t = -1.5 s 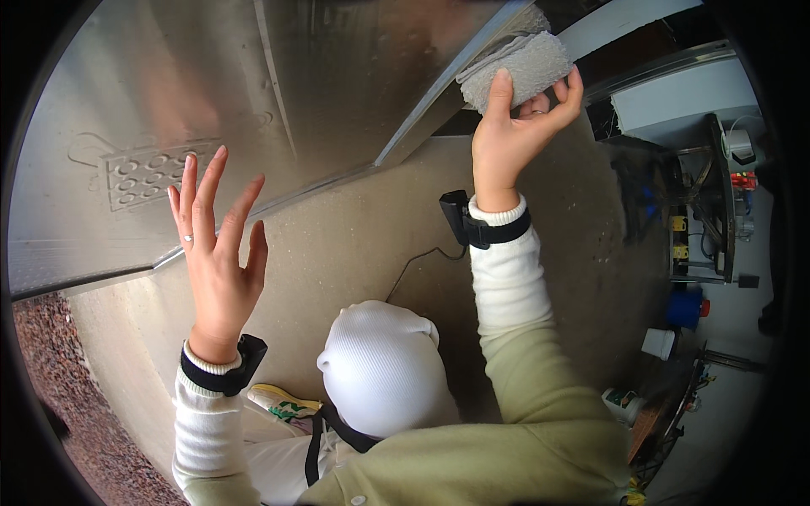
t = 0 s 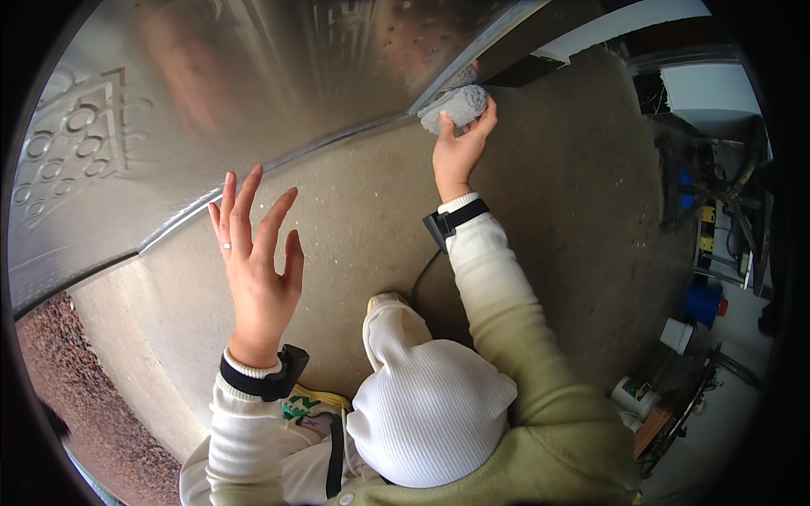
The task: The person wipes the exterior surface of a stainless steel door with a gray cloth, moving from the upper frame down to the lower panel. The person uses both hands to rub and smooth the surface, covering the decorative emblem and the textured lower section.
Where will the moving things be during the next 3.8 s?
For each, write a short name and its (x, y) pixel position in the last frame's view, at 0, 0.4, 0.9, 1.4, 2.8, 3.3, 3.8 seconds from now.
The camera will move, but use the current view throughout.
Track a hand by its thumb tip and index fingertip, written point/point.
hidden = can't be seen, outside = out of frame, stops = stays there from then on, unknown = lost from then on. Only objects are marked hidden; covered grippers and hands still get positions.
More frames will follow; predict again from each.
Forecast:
gray cloth: (454, 108) (434, 122) (422, 125) (414, 113) (480, 25) (309, 60) (416, 32)
left hand: (281, 234)/(295, 193) (286, 241)/(298, 202) (287, 244)/(298, 205) (285, 245)/(299, 205) (277, 245)/(289, 206) (272, 248)/(283, 206) (218, 221)/(155, 155)
right hand: (441, 112)/(486, 96) (423, 127)/(461, 108) (410, 130)/(445, 111) (404, 124)/(437, 98) (439, 42)/(547, 19) (318, 99)/(315, 47) (397, 69)/(456, 10)

